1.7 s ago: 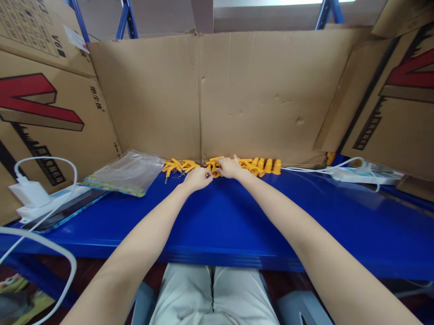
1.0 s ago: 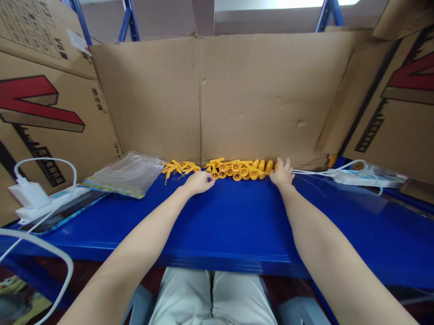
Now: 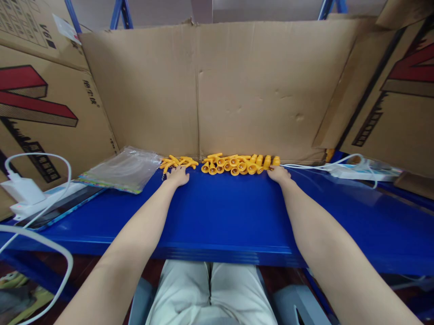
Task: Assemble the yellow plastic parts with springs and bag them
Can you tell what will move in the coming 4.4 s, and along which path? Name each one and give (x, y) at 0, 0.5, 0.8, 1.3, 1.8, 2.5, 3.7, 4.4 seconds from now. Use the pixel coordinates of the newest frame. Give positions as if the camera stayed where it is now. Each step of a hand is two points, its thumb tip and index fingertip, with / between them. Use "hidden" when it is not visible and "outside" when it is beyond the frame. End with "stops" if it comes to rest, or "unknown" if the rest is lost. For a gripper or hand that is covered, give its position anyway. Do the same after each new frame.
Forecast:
yellow T-handle with metal spiral: hidden hidden hidden (207, 167) (210, 172) (205, 179) (207, 173) (204, 170)
yellow bell-shaped plastic sleeve: (275, 162) (276, 162) (276, 162) (276, 162) (276, 163) (269, 148) (228, 171) (223, 171)
left hand: (188, 174)/(188, 168) (180, 167)/(183, 160) (182, 159)/(186, 145) (208, 170)/(214, 162) (211, 174)/(217, 168) (198, 182)/(201, 179) (206, 176)/(207, 173) (204, 175)/(205, 171)
right hand: (267, 171)/(269, 166) (267, 170)/(270, 167) (267, 171)/(269, 167) (269, 171)/(268, 167) (268, 170)/(268, 168) (266, 153)/(271, 145) (229, 174)/(223, 171) (225, 168)/(231, 172)

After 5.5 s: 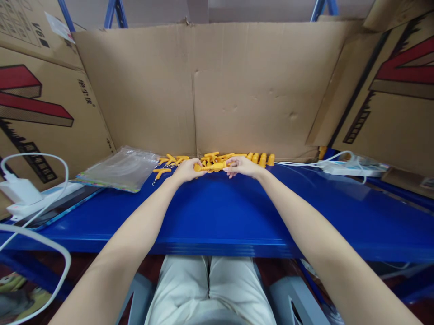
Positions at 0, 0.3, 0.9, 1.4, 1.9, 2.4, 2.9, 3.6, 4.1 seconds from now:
yellow T-handle with metal spiral: (201, 168) (200, 169) (201, 168) (202, 164) (219, 144) (209, 154) stops
yellow bell-shaped plastic sleeve: (220, 166) (219, 168) (221, 167) (223, 164) (232, 145) (218, 157) stops
left hand: (206, 173)/(201, 169) (206, 174)/(200, 170) (208, 173)/(201, 169) (209, 172)/(204, 161) (206, 173)/(205, 175) stops
right hand: (222, 171)/(224, 166) (221, 173)/(220, 163) (220, 172)/(219, 168) (220, 169)/(220, 164) (229, 147)/(230, 144) (216, 154)/(223, 155) (243, 143)/(242, 145) (250, 158)/(250, 156) (253, 150)/(254, 147)

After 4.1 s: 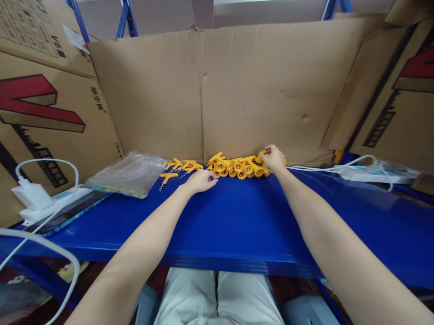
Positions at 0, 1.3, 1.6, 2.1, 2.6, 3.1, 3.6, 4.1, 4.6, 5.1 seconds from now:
yellow T-handle with metal spiral: (168, 176) (175, 174) (178, 162) (197, 155) (204, 165) (215, 166) (220, 170) (219, 164) (215, 172) (214, 174)
yellow bell-shaped plastic sleeve: (263, 156) (278, 172) (278, 171) (248, 167) (236, 176) (235, 175) stops
left hand: (217, 181)/(214, 184) (182, 177)/(177, 174) (182, 163)/(176, 161) (203, 160)/(198, 157) (212, 162)/(209, 159) (217, 163)/(215, 159) (220, 177)/(220, 158) (217, 170)/(223, 157) (215, 178)/(217, 172) (213, 179)/(215, 173)
right hand: (262, 154)/(263, 151) (273, 178)/(277, 177) (273, 178)/(277, 175) (249, 171)/(247, 167) (236, 182)/(235, 179) (235, 180)/(232, 177) (236, 178)/(232, 173) (235, 175)/(229, 167) (237, 176)/(233, 163) (238, 162)/(242, 179)

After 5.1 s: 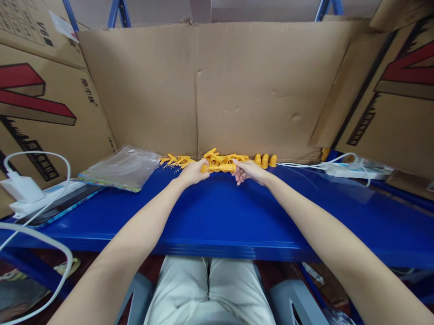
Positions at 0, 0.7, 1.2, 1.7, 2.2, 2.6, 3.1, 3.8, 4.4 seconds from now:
yellow T-handle with metal spiral: (207, 169) (206, 169) (206, 168) (206, 168) (206, 168) (206, 168) (205, 168) (206, 169) (223, 145)
yellow bell-shaped plastic sleeve: (228, 168) (226, 168) (226, 168) (226, 168) (225, 168) (225, 168) (224, 168) (225, 168) (235, 147)
left hand: (207, 174)/(209, 168) (209, 174)/(206, 169) (211, 173)/(206, 168) (211, 173)/(206, 168) (211, 173)/(206, 168) (212, 173)/(206, 168) (211, 173)/(206, 169) (213, 174)/(208, 164) (211, 174)/(211, 177)
right hand: (231, 158)/(234, 174) (231, 170)/(230, 166) (229, 164)/(231, 171) (229, 161)/(232, 172) (229, 160)/(232, 172) (229, 160)/(231, 173) (227, 169)/(225, 165) (226, 165)/(228, 163) (231, 150)/(232, 143)

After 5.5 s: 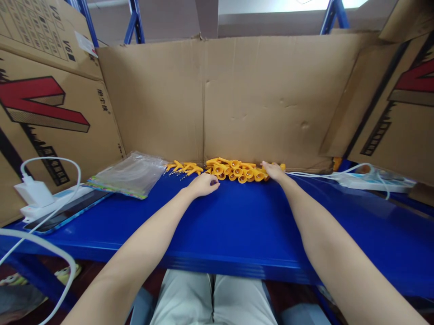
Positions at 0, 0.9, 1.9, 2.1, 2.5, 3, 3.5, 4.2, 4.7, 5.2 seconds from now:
yellow T-handle with metal spiral: hidden hidden hidden (194, 173) (197, 182) (202, 185) (210, 186) (211, 180) stops
yellow bell-shaped plastic sleeve: hidden (274, 168) (258, 182) (244, 188) (248, 187) (248, 182) (248, 182) (241, 180) (235, 180) (234, 177)
left hand: (218, 185)/(218, 188) (219, 185)/(218, 188) (193, 180)/(194, 175) (193, 180)/(194, 175) (192, 180)/(196, 176) (196, 185)/(200, 184) (205, 188)/(205, 186) (209, 185)/(209, 182) (214, 184)/(214, 182) (213, 182)/(213, 179)

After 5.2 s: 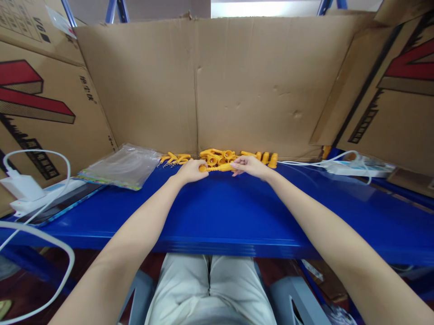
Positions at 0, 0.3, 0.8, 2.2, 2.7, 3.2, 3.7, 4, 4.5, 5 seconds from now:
yellow T-handle with metal spiral: (205, 169) (206, 168) (206, 167) (206, 167) (206, 167) (206, 167) (206, 167) (206, 168) (211, 159) (219, 139)
yellow bell-shaped plastic sleeve: (227, 167) (228, 167) (226, 166) (226, 166) (226, 166) (224, 168) (225, 167) (224, 167) (232, 157) (230, 145)
left hand: (207, 173)/(207, 170) (208, 171)/(208, 168) (207, 171)/(207, 168) (210, 171)/(207, 166) (211, 171)/(206, 167) (212, 171)/(206, 167) (212, 171)/(206, 167) (211, 171)/(207, 166) (213, 169)/(211, 150) (208, 169)/(208, 160)
right hand: (228, 165)/(233, 168) (232, 156)/(236, 172) (230, 160)/(234, 172) (229, 159)/(232, 168) (229, 158)/(232, 169) (227, 166)/(228, 167) (227, 164)/(229, 169) (227, 163)/(230, 169) (234, 151)/(235, 152) (227, 148)/(224, 139)

